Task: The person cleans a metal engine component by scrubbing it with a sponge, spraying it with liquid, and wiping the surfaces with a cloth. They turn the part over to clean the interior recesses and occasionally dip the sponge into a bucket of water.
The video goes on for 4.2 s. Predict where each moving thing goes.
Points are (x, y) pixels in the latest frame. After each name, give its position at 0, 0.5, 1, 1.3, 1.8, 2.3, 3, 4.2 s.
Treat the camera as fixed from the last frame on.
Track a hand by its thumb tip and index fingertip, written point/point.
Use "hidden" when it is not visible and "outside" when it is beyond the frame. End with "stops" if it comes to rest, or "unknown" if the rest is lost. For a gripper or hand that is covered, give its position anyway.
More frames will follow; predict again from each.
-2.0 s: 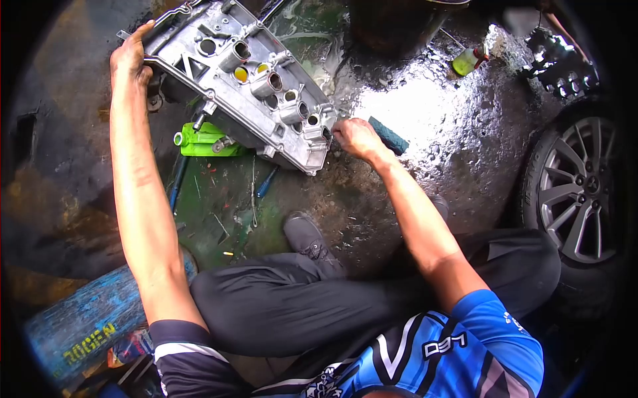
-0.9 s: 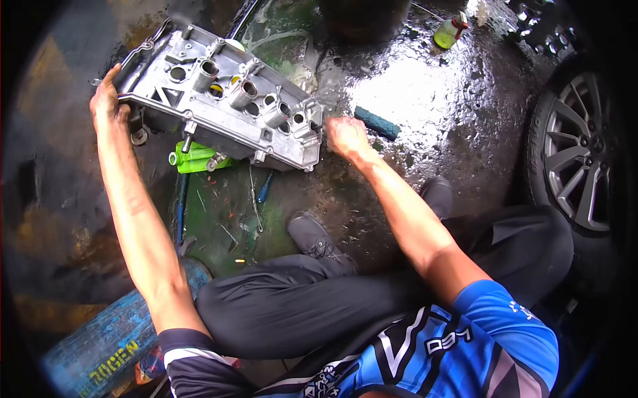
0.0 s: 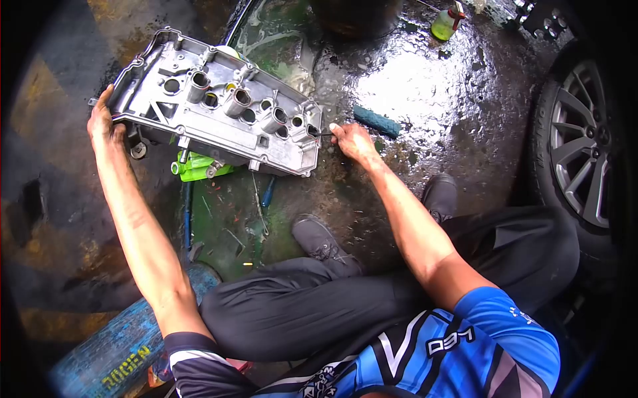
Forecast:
silver metal engine valve cover: (214, 107) (216, 107) (216, 106) (215, 106) (216, 104) (215, 102) (199, 109) (212, 93)
thin dark metal tool: (326, 134) (323, 132) (322, 131) (324, 129) (347, 103) (369, 79) stops
blue sponge: (377, 121) (377, 121) (377, 121) (377, 121) (377, 121) (370, 118) outside hidden
left hand: (113, 85)/(114, 90) (112, 89)/(114, 92) (112, 88)/(115, 92) (112, 89)/(114, 90) (113, 87)/(116, 90) (110, 84)/(113, 81) (109, 81)/(108, 80) (100, 110)/(103, 94)
right hand: (333, 131)/(337, 142) (326, 127)/(328, 135) (329, 122)/(332, 131) (331, 125)/(333, 129) (324, 132)/(325, 129) (369, 127)/(387, 102) outside (438, 16)/(442, 2)

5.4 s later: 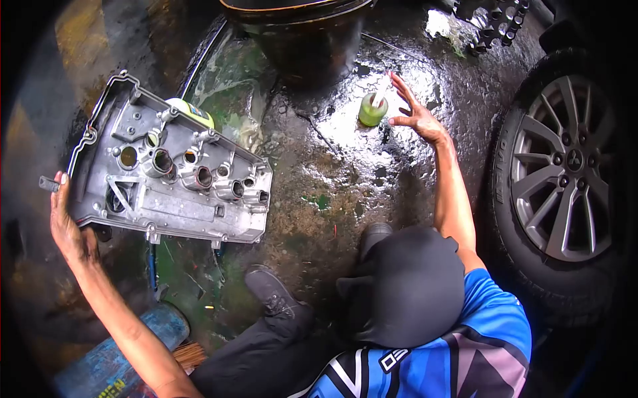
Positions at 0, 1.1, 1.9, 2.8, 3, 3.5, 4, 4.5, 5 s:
green spray bottle with red and white trigger: (374, 107) (317, 222) (315, 229) (321, 234) (321, 239) (322, 241) (321, 241) (325, 240) (326, 237)
left hand: (61, 182)/(63, 171) (65, 173)/(66, 166) (67, 167)/(71, 164) (62, 173)/(66, 163) (60, 176)/(62, 162) (59, 179)/(61, 162) (59, 180)/(63, 164) (63, 170)/(70, 162) (64, 170)/(68, 163)
right hand: (388, 124)/(392, 77) (290, 210)/(291, 198) (287, 211)/(292, 203) (287, 220)/(290, 210) (287, 225)/(290, 218) (287, 228)/(292, 223) (288, 225)/(287, 215) (292, 225)/(298, 215) (295, 218)/(302, 209)

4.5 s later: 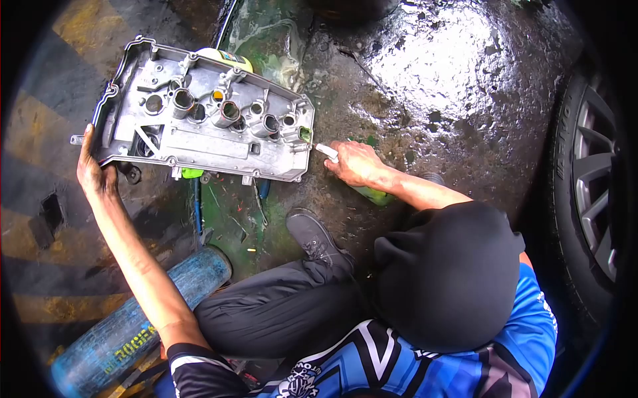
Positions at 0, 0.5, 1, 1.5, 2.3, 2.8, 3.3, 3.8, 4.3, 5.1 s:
silver metal engine valve cover: (201, 115) (203, 115) (198, 116) (197, 116) (194, 113) (205, 114) (180, 111) (185, 108) (161, 121) (166, 118)
green spray bottle with red and white trigger: (366, 184) (366, 181) (346, 166) (345, 163) (302, 136) (355, 10) (346, 64) stops
large black bucket: (351, 8) (351, 8) (351, 8) (351, 8) (351, 8) (351, 8) (351, 8) outside outside outside
left hand: (90, 130)/(97, 122) (92, 130)/(97, 123) (92, 125)/(96, 122) (91, 125)/(95, 121) (87, 130)/(90, 123) (94, 133)/(98, 125) (91, 134)/(95, 128) (96, 142)/(100, 134) (92, 133)/(91, 128) (96, 133)/(94, 126)
right hand: (328, 165)/(337, 155) (333, 156)/(342, 149) (308, 149)/(310, 136) (304, 149)/(306, 134) (282, 145)/(287, 128) (333, 3)/outside outside outside outside outside

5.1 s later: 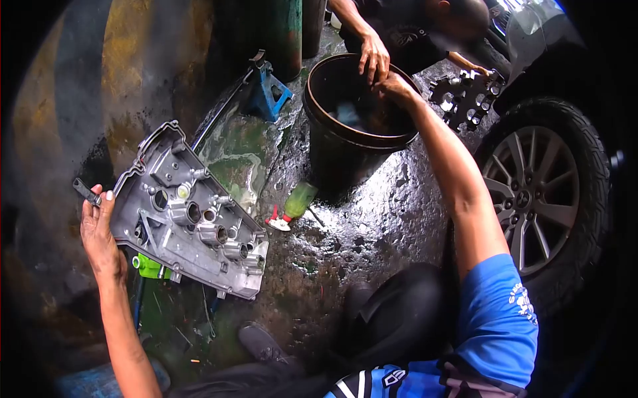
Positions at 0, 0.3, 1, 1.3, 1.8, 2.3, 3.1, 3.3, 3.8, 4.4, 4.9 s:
silver metal engine valve cover: (184, 221) (180, 212) (186, 212) (169, 202) (196, 226) (197, 230) (196, 228) (196, 223) (196, 224) (197, 229) (197, 223)
blue sponge: (347, 113) hidden hidden hidden (261, 150) (268, 274) (271, 272) (271, 273) (268, 267) (269, 269) (278, 264)
large black bucket: (356, 119) (369, 206) stops
left hand: (109, 196)/(101, 186) (109, 217)/(109, 197) (99, 229)/(98, 211) (114, 219)/(112, 203) (122, 162)/(120, 154) (117, 161)/(115, 152) (114, 168)/(111, 162) (111, 171)/(108, 164) (107, 173)/(109, 162) (115, 165)/(113, 156) (106, 170)/(110, 161)
right hand: (367, 86)/(366, 82) (347, 126)/(338, 111) (336, 141)/(334, 133) (342, 123)/(340, 115) (277, 132)/(281, 118) (266, 278)/(271, 262) (267, 269)/(263, 263) (267, 270)/(264, 264) (267, 275)/(262, 263) (270, 276)/(264, 268) (276, 265)/(281, 255)

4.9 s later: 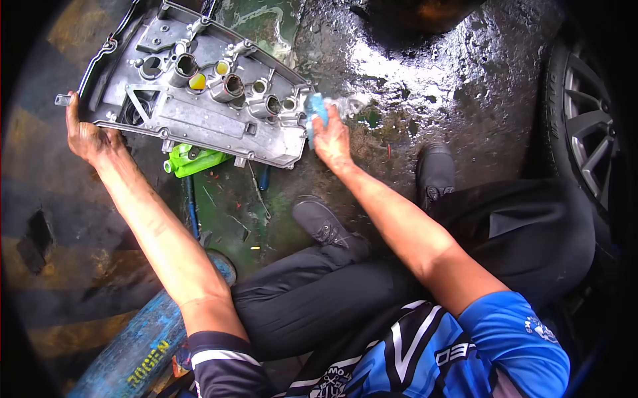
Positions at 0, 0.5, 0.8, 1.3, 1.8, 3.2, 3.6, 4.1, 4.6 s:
blue sponge: (316, 115) (304, 130) (318, 130) (302, 116) (304, 143) (289, 117) (312, 92) (272, 117) (279, 127)
right hand: (317, 117)/(323, 104) (301, 130)/(300, 125) (312, 115)/(307, 118) (309, 138)/(305, 130) (308, 141)/(306, 140) (290, 122)/(281, 120) (315, 91)/(313, 91) (276, 124)/(273, 118) (276, 113)/(269, 116)

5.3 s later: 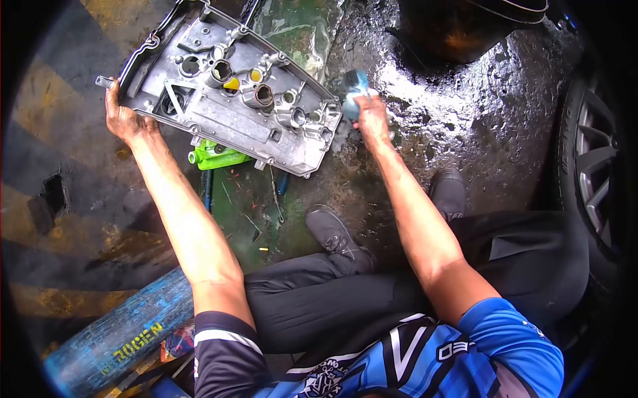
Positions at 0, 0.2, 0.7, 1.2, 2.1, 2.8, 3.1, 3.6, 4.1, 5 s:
blue sponge: (355, 95) (311, 108) (288, 103) (333, 76) (307, 117) (300, 119) (299, 119) (318, 102) (299, 112) (303, 111)
right hand: (355, 97)/(355, 96) (310, 125)/(314, 104) (290, 135)/(282, 107) (333, 84)/(343, 71) (317, 122)/(317, 111) (297, 134)/(297, 128) (291, 125)/(293, 133) (317, 109)/(329, 91) (300, 133)/(302, 121) (303, 119)/(304, 103)

